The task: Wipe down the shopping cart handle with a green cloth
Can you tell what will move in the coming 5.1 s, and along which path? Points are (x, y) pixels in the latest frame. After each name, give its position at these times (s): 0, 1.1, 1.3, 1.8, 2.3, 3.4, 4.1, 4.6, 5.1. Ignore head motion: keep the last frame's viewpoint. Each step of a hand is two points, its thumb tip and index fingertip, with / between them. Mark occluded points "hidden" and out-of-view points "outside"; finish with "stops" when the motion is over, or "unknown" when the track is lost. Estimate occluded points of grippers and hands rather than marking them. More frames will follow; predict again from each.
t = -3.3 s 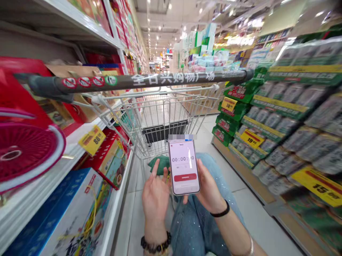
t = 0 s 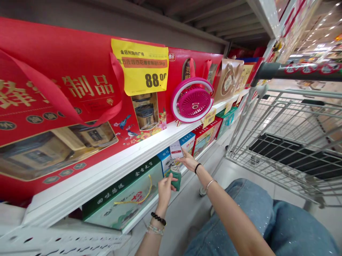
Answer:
green cloth: (175, 180) (238, 169) (273, 176) outside outside hidden hidden hidden hidden
metal shopping cart: (291, 135) (291, 135) (291, 135) (291, 135) (291, 135) outside outside outside outside
left hand: (173, 172)/(177, 181) (243, 168)/(237, 159) (280, 181)/(250, 152) outside/(334, 191) outside unknown
right hand: (176, 159)/(176, 148) (238, 170)/(238, 155) (275, 180)/(280, 164) outside outside unknown

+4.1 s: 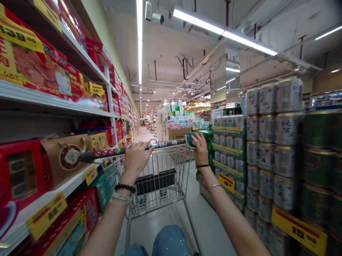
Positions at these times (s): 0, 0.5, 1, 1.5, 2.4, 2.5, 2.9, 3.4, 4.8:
green cloth: (191, 140) (188, 137) (162, 143) (168, 145) (183, 144) (174, 145) (184, 143) (161, 148) (162, 146)
metal shopping cart: (152, 178) (151, 179) (150, 178) (148, 180) (148, 181) (148, 181) (147, 181) (148, 180) (144, 181)
left hand: (152, 146)/(150, 144) (151, 148)/(149, 144) (148, 148)/(146, 144) (145, 148)/(145, 145) (108, 156)/(109, 147) (107, 158)/(109, 149) (108, 160)/(111, 149) (110, 159)/(113, 149) (97, 166)/(99, 152)
right hand: (194, 146)/(187, 137) (192, 145)/(184, 135) (171, 148)/(162, 142) (176, 153)/(168, 141) (185, 153)/(182, 140) (176, 155)/(173, 141) (185, 151)/(184, 138) (169, 156)/(159, 144) (165, 155)/(158, 141)

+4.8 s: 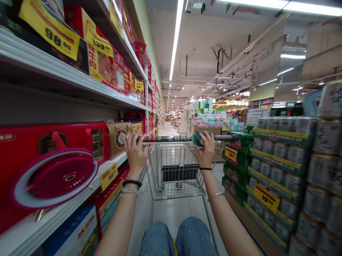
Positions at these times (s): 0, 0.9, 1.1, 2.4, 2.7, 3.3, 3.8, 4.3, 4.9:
green cloth: (199, 139) (158, 140) (145, 141) (146, 136) (182, 136) (202, 138) (187, 142) (204, 138) (243, 129)
metal shopping cart: (178, 168) (180, 168) (180, 169) (186, 166) (184, 167) (185, 165) (183, 167) stops
left hand: (146, 146)/(147, 135) (139, 153)/(142, 136) (136, 152)/(140, 136) (141, 150)/(141, 135) (141, 150)/(143, 136) (175, 146)/(178, 132) (171, 145)/(174, 134) (190, 144)/(192, 132) (193, 145)/(197, 134)
right hand: (201, 148)/(197, 134) (161, 148)/(153, 137) (150, 147)/(142, 138) (150, 142)/(144, 133) (188, 142)/(181, 132) (208, 147)/(202, 134) (193, 151)/(183, 141) (210, 147)/(204, 135) (242, 140)/(240, 125)

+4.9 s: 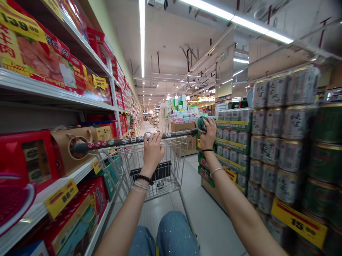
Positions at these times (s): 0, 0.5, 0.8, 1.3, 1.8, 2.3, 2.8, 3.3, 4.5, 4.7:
green cloth: (203, 124) (192, 141) (189, 136) (186, 131) (180, 136) (151, 139) (145, 141) (165, 137) (186, 135) (193, 135)
metal shopping cart: (150, 167) (146, 171) (144, 172) (144, 171) (143, 173) (147, 172) (152, 171) (158, 166) (158, 159) (157, 158)
left hand: (160, 145)/(163, 134) (153, 147)/(155, 135) (151, 148)/(154, 135) (154, 149)/(155, 136) (97, 156)/(94, 142) (99, 161)/(106, 143) (122, 156)/(127, 141) (138, 157)/(128, 138) (176, 152)/(175, 133) (179, 154)/(179, 136)
right hand: (203, 133)/(200, 121) (200, 150)/(191, 137) (195, 145)/(187, 134) (190, 141)/(185, 128) (185, 143)/(179, 132) (158, 146)/(148, 137) (152, 149)/(143, 137) (170, 147)/(164, 134) (190, 144)/(188, 130) (195, 144)/(195, 131)

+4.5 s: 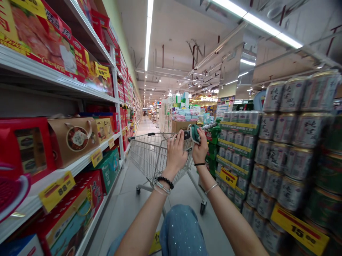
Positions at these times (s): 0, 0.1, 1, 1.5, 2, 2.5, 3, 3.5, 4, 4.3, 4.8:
green cloth: (195, 134) (203, 135) (213, 133) (225, 136) (238, 136) (225, 137) (218, 137) (222, 137) (216, 140) (205, 139) (205, 138)
metal shopping cart: (163, 156) (162, 155) (164, 153) (160, 161) (152, 167) (145, 172) (143, 172) (143, 172) (143, 175) (141, 176) (139, 177)
left hand: (182, 151)/(183, 131) (185, 153)/(186, 135) (174, 149)/(174, 144) (184, 154)/(181, 147) (187, 158)/(183, 150) (183, 159)/(179, 151) (182, 159)/(178, 151) (182, 161)/(178, 152) stops
right hand: (198, 143)/(197, 129) (204, 145)/(205, 130) (215, 141)/(207, 133) (229, 142)/(225, 130) (237, 149)/(235, 131) (227, 148)/(223, 132) (220, 147)/(218, 133) (221, 148)/(222, 133) (218, 151)/(217, 136) (207, 148)/(202, 136) (208, 147)/(201, 135)

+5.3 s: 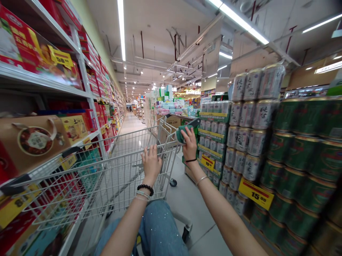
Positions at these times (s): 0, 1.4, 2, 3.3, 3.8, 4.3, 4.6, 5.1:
green cloth: (183, 134) (179, 135) (171, 140) (170, 151) (167, 153) (173, 148) (168, 165) (167, 159)
metal shopping cart: (112, 176) (116, 175) (116, 176) (115, 173) (117, 171) stops
left hand: (157, 157)/(156, 145) (158, 157)/(157, 145) (158, 159)/(156, 145) (158, 159)/(157, 145) (153, 184)/(156, 170) (153, 189)/(155, 174) stops
right hand: (186, 143)/(179, 132) (184, 143)/(176, 134) (176, 146)/(168, 140) (176, 155)/(168, 149) (172, 157)/(164, 151) (178, 153)/(170, 144) (175, 166)/(165, 160) (174, 163)/(165, 155)

